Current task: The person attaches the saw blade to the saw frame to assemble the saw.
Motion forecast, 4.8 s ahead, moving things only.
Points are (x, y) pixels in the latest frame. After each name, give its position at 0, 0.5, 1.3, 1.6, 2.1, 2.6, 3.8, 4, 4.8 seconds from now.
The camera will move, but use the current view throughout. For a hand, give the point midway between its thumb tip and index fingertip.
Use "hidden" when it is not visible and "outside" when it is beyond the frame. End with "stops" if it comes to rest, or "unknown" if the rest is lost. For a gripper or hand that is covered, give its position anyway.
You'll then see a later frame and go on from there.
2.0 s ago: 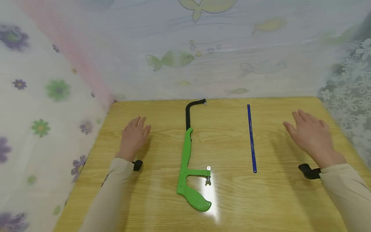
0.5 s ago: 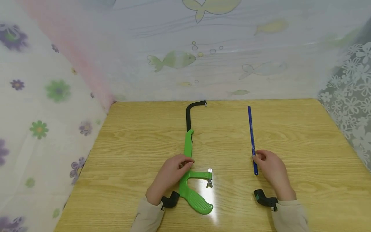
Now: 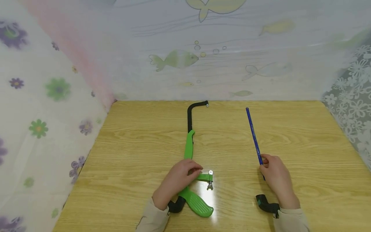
blue saw blade: (255, 142) (259, 139) (254, 142) (253, 142) (247, 144) (234, 140) (230, 138) (226, 137) (218, 134)
right hand: (261, 160) (269, 164) (271, 165) (265, 167) (250, 162) (233, 156) (229, 155) (226, 154) (218, 150)

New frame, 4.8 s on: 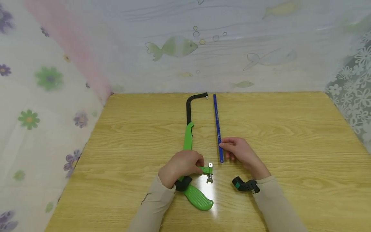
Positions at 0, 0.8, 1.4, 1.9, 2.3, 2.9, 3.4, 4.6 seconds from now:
blue saw blade: (218, 127) (213, 128) (212, 127) (213, 129) (211, 130) stops
right hand: (218, 143) (214, 144) (214, 143) (213, 146) (212, 147) (211, 147) (210, 147) (215, 147)

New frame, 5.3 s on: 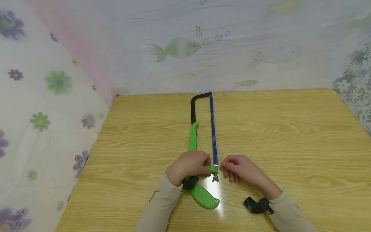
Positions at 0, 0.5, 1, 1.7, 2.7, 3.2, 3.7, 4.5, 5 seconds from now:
right hand: (220, 166) (219, 176) (217, 180) stops

